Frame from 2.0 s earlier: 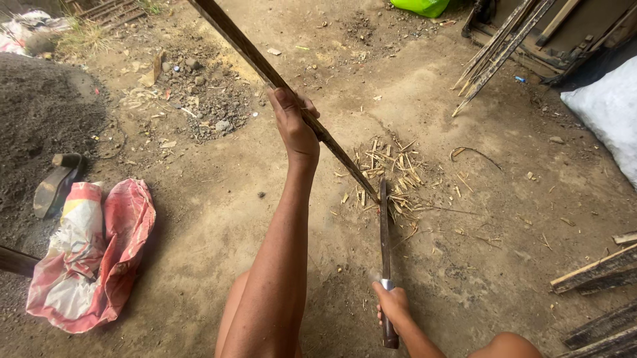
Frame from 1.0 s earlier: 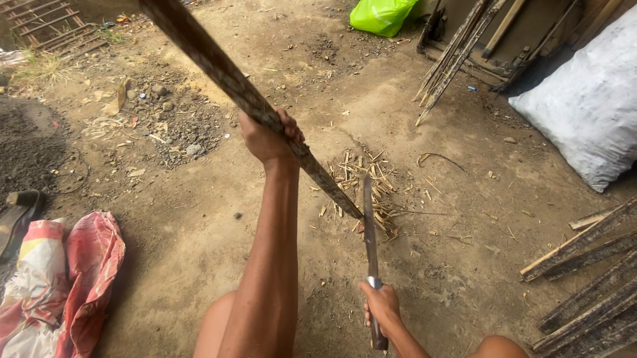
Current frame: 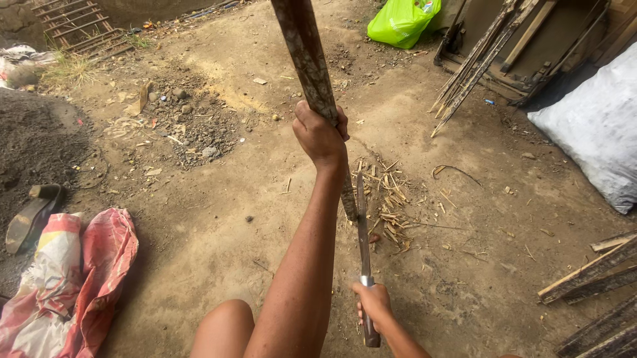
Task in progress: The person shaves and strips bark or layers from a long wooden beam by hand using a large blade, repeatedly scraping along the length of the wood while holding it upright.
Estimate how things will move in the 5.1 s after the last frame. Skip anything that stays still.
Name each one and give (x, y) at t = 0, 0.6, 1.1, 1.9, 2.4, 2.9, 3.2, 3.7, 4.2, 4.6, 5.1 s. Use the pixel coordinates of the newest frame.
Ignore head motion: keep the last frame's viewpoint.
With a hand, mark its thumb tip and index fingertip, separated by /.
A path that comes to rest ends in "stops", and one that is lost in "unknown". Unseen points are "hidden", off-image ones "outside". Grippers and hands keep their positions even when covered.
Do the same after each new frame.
long weathered wooden slat: (321, 99) (324, 93) (314, 93) (308, 96) (317, 99) (317, 97) (321, 90) (309, 105) (325, 103) (327, 102) (320, 104)
machete with wooden handle: (364, 254) (364, 259) (378, 232) (397, 220) (368, 269) (413, 215) (365, 263) (405, 228) (371, 263) (406, 213) (372, 264)
left hand: (299, 101)/(329, 113) (300, 94)/(335, 107) (291, 96)/(326, 106) (282, 98)/(322, 104) (289, 99)/(330, 107) (291, 99)/(330, 106) (297, 100)/(334, 107) (287, 95)/(316, 109) (304, 93)/(335, 115) (305, 94)/(337, 114) (298, 96)/(330, 115)
right hand: (352, 288)/(357, 296) (352, 296)/(356, 301) (367, 271)/(370, 272) (375, 268)/(377, 270) (359, 317)/(361, 318) (374, 276)/(379, 281) (359, 306)/(361, 306) (380, 277)/(384, 280) (362, 307)/(365, 310) (375, 271)/(379, 273) (363, 306)/(365, 305)

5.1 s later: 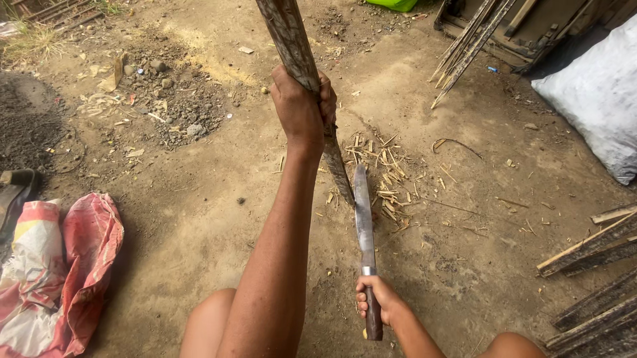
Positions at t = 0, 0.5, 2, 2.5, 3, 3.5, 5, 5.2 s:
long weathered wooden slat: (305, 72) (313, 68) (306, 85) (315, 84) (318, 79) (325, 83) (286, 95) (282, 97)
machete with wooden handle: (366, 246) (363, 246) (385, 213) (367, 248) (361, 258) (374, 238) (360, 261) (363, 259)
left hand: (278, 62)/(317, 85) (283, 58)/(319, 78) (298, 57)/(314, 110) (313, 60)/(321, 116) (308, 54)/(326, 112) (309, 52)/(331, 103) (311, 67)/(297, 123) (307, 72)/(293, 128)
right hand: (357, 288)/(359, 287) (356, 290)/(357, 292) (371, 265)/(375, 270) (360, 291)/(362, 291) (358, 299)/(362, 306) (367, 286)/(369, 289) (356, 302)/(362, 309) (355, 303)/(359, 305)

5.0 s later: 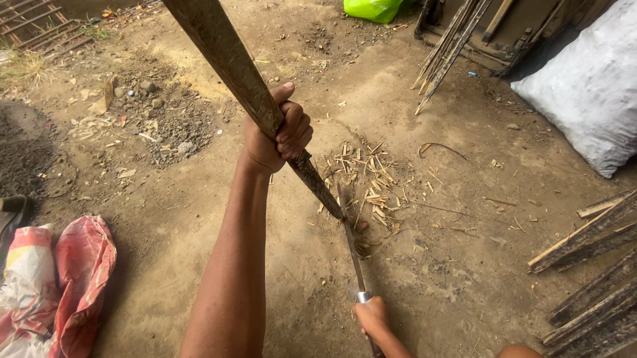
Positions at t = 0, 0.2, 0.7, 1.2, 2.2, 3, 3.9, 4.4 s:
long weathered wooden slat: (263, 109) (259, 112) (262, 112) (271, 102) (257, 101) (240, 117) (251, 113) (258, 121)
machete with wooden handle: (356, 266) (358, 265) (377, 249) (363, 269) (362, 264) (363, 266) (367, 259) (361, 281)
left hand: (284, 81)/(275, 136) (281, 87)/(273, 141) (280, 83)/(276, 138) (249, 90)/(282, 108) (236, 101)/(267, 112) (252, 96)/(262, 136) (250, 91)/(267, 128) (251, 90)/(270, 127)
right hand: (355, 308)/(361, 315) (353, 309)/(357, 311) (358, 296)/(363, 299) (362, 316)/(364, 318) (360, 314)/(363, 317) (363, 314)/(366, 319) (367, 312)/(369, 311) (359, 327)/(363, 332)

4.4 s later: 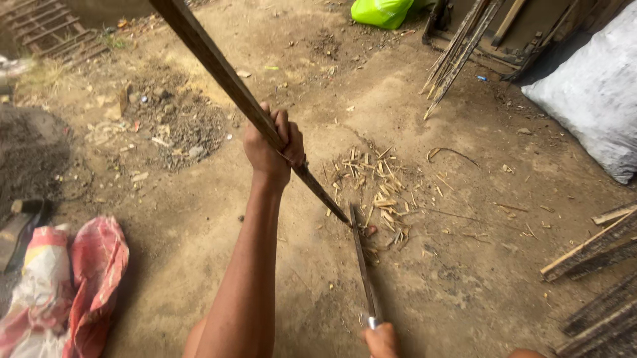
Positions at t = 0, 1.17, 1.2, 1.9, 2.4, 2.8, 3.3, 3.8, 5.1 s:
long weathered wooden slat: (262, 121) (266, 112) (265, 110) (243, 116) (214, 115) (251, 70) (242, 54) (255, 46) (252, 78)
machete with wooden handle: (365, 280) (375, 205) (377, 200) (370, 231) (365, 241) (362, 189) (365, 144) (356, 182) (351, 177)
left hand: (255, 90)/(274, 127) (265, 97)/(279, 133) (264, 96)/(279, 132) (234, 102)/(262, 132) (193, 97)/(234, 123) (236, 63)/(263, 74) (224, 53)/(255, 64) (233, 43)/(264, 56) (219, 70)/(255, 82)
right hand: (364, 326)/(367, 331) (370, 225)/(369, 238) (371, 220)/(369, 234) (371, 252)/(367, 266) (368, 254)/(367, 271) (363, 212)/(371, 201) (360, 173)/(370, 179) (351, 206)/(360, 212) (351, 210)/(361, 207)

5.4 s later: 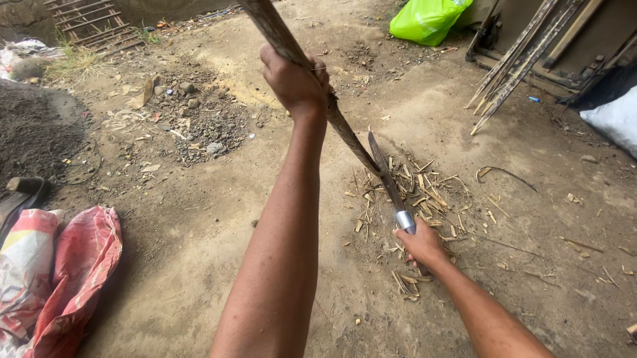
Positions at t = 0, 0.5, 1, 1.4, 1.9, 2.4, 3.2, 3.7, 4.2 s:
long weathered wooden slat: (294, 55) (267, 57) (268, 54) (260, 53) (252, 65) (277, 53) (214, 92) (219, 84) (229, 46)
machete with wooden handle: (396, 199) (412, 163) (398, 201) (398, 212) (415, 177) (408, 221) (410, 214) (408, 240) (419, 224)
left hand: (265, 44)/(299, 56) (244, 48)/(279, 67) (243, 49)/(283, 66) (236, 51)/(276, 69) (230, 62)/(270, 75) (252, 53)/(291, 63) (235, 61)/(241, 107) (232, 60)/(248, 99) (226, 37)/(250, 52)
right hand: (398, 234)/(411, 223) (402, 201)/(414, 203) (396, 236)/(403, 239) (395, 245)/(409, 243) (401, 216)/(408, 219) (413, 261)/(424, 256) (411, 253)/(418, 251) (424, 272)/(433, 264) (420, 262)/(432, 263)

